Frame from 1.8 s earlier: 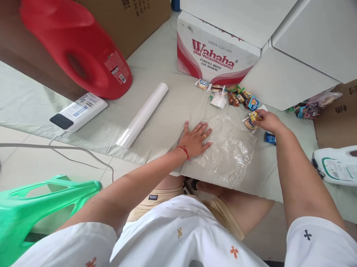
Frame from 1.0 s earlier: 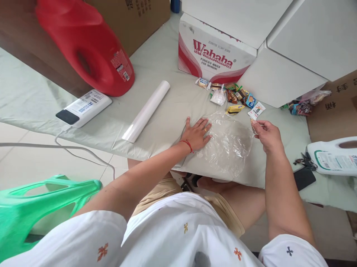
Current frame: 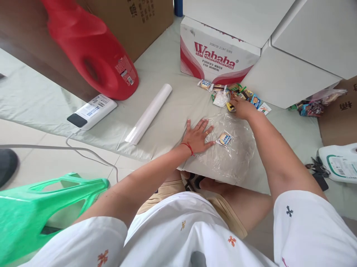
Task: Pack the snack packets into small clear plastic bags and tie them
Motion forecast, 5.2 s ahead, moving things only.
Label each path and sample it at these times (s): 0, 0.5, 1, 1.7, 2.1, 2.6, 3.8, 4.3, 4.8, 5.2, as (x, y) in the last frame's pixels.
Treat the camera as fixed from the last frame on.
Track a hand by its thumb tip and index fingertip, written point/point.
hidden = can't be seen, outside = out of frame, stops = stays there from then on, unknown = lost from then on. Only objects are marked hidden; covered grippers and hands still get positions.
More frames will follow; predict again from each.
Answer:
clear plastic wrap sheet: (230, 148) (231, 147) (229, 150) (234, 148) (239, 150) (237, 152) (225, 142) (231, 152) (225, 154) (228, 144)
yellow snack packet: (230, 107) (247, 109) (227, 139) (227, 139) (227, 139) (227, 139) (227, 138) (232, 143) (228, 144) (227, 144)
left hand: (215, 141)/(213, 127) (215, 139)/(214, 125) (207, 129)/(205, 118) (218, 117)/(215, 117) (243, 124)/(240, 124) (233, 136)/(240, 132) (230, 128)/(227, 121) (228, 143)/(230, 141) (225, 142)/(230, 139) (224, 143)/(224, 145)
right hand: (235, 113)/(229, 103) (249, 118)/(246, 104) (236, 146)/(221, 137) (210, 158)/(207, 158) (234, 168)/(231, 169) (248, 155)/(249, 158) (221, 151)/(217, 143) (215, 161)/(211, 154) (234, 161)/(229, 152) (233, 144)/(229, 144)

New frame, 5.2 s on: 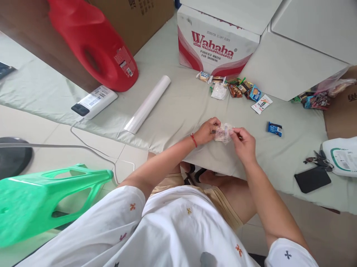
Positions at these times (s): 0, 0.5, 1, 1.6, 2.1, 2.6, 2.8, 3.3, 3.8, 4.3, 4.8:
clear plastic wrap sheet: (223, 133) (224, 134) (225, 135) (230, 149) (230, 151) (237, 146) (233, 149) (233, 166) (340, 90) stops
yellow snack packet: (223, 133) (223, 134) (225, 136) (234, 152) (236, 156) (240, 153) (241, 152) (241, 164) (352, 84) hidden hidden
left hand: (222, 134)/(222, 136) (222, 129)/(219, 126) (228, 126)/(223, 126) (237, 134)/(232, 143) (234, 136)/(226, 146) (241, 175)/(244, 167) (232, 141)/(230, 134) (231, 149)/(226, 148) (187, 146)/(188, 145) (185, 144)/(181, 151) (185, 144)/(182, 151)
right hand: (229, 134)/(226, 135) (229, 127)/(230, 126) (231, 127)/(230, 130) (242, 141)/(235, 140) (241, 144)/(235, 146) (246, 152)/(240, 149) (244, 152)/(242, 148) (239, 165)/(238, 160) unknown

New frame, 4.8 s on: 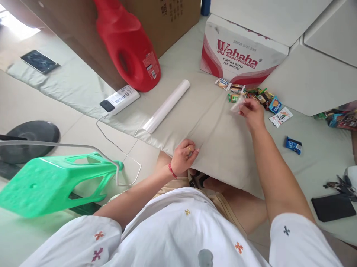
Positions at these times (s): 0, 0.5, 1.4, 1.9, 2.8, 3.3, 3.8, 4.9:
crumpled clear plastic wrap sheet: (238, 105) (238, 159) (242, 185) (234, 176) (238, 170) (240, 173) (241, 174) (239, 166)
left hand: (198, 149)/(194, 155) (234, 156)/(228, 156) (238, 172)/(235, 170) (231, 164)/(223, 162) (228, 168)/(226, 166) (239, 186)/(234, 180) (237, 164)/(228, 165) (220, 135)/(218, 137)
right hand: (237, 104)/(240, 104) (242, 163)/(242, 160) (249, 172)/(247, 169) (255, 169)/(251, 167) (257, 170)/(258, 168) (251, 176)/(244, 174) (260, 179)/(254, 177) (215, 161)/(216, 157)

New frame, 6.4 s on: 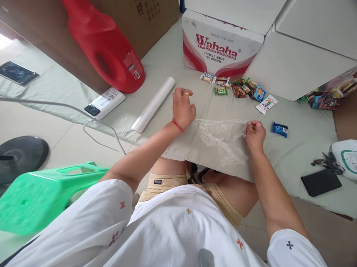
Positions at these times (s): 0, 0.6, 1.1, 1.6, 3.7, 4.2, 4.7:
crumpled clear plastic wrap sheet: (223, 141) (231, 140) (229, 142) (236, 143) (224, 138) stops
red-brown snack packet: (239, 91) (239, 91) (239, 91) (239, 91) (239, 91) (239, 91) (231, 109)
left hand: (198, 109)/(196, 101) (210, 152)/(217, 133) (205, 155)/(215, 133) (199, 141)/(210, 136) (211, 121)/(212, 112) unknown
right hand: (248, 123)/(248, 125) (254, 114)/(255, 115) (244, 143)/(253, 134) (261, 143)/(267, 140) (256, 100)/(261, 88) (257, 99)/(254, 85) (258, 104)/(268, 96)

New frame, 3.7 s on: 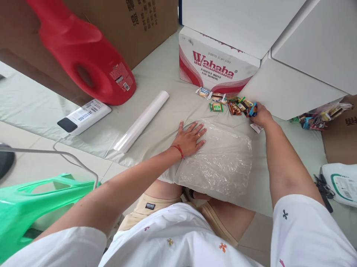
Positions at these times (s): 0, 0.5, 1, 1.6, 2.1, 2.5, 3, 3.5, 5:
crumpled clear plastic wrap sheet: (219, 159) (218, 159) (217, 159) (212, 158) (214, 162) (210, 160) (220, 160) (230, 166) (218, 153)
light blue biscuit packet: (253, 110) (252, 110) (257, 116) (223, 153) (226, 155) (220, 151) (220, 151) (220, 151) (219, 148)
red-brown snack packet: (234, 109) (234, 109) (226, 128) (214, 155) (216, 158) (216, 158) (216, 158) (216, 158) hidden
right hand: (251, 118)/(257, 106) (253, 117)/(250, 103) (253, 123)/(263, 115) (216, 153)/(228, 152) (231, 147)/(230, 144) (223, 152)/(224, 149) (191, 177)/(189, 175) (227, 187)/(225, 186) (212, 162)/(210, 159)

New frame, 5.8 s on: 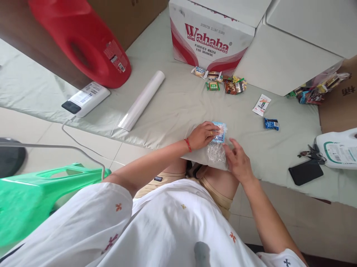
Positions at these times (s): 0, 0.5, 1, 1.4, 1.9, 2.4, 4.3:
crumpled clear plastic wrap sheet: (217, 143) (217, 134) (221, 133) (220, 130) (224, 140) (221, 148) (304, 96)
light blue biscuit packet: (219, 131) (217, 134) (221, 133) (220, 131) (223, 141) (222, 147) (304, 96)
red-brown snack packet: hidden hidden hidden hidden (226, 141) (221, 151) hidden
left hand: (215, 136)/(222, 135) (212, 136)/(215, 138) (221, 126)/(218, 124) (219, 124)/(214, 134) (220, 131)/(220, 132) (224, 145)/(221, 140) (172, 150)/(174, 151)
right hand: (230, 154)/(223, 146) (224, 128)/(224, 131) (224, 125)/(228, 130) (234, 131)/(230, 139) (232, 145)/(231, 144) (229, 150)/(227, 152) (285, 132)/(288, 133)

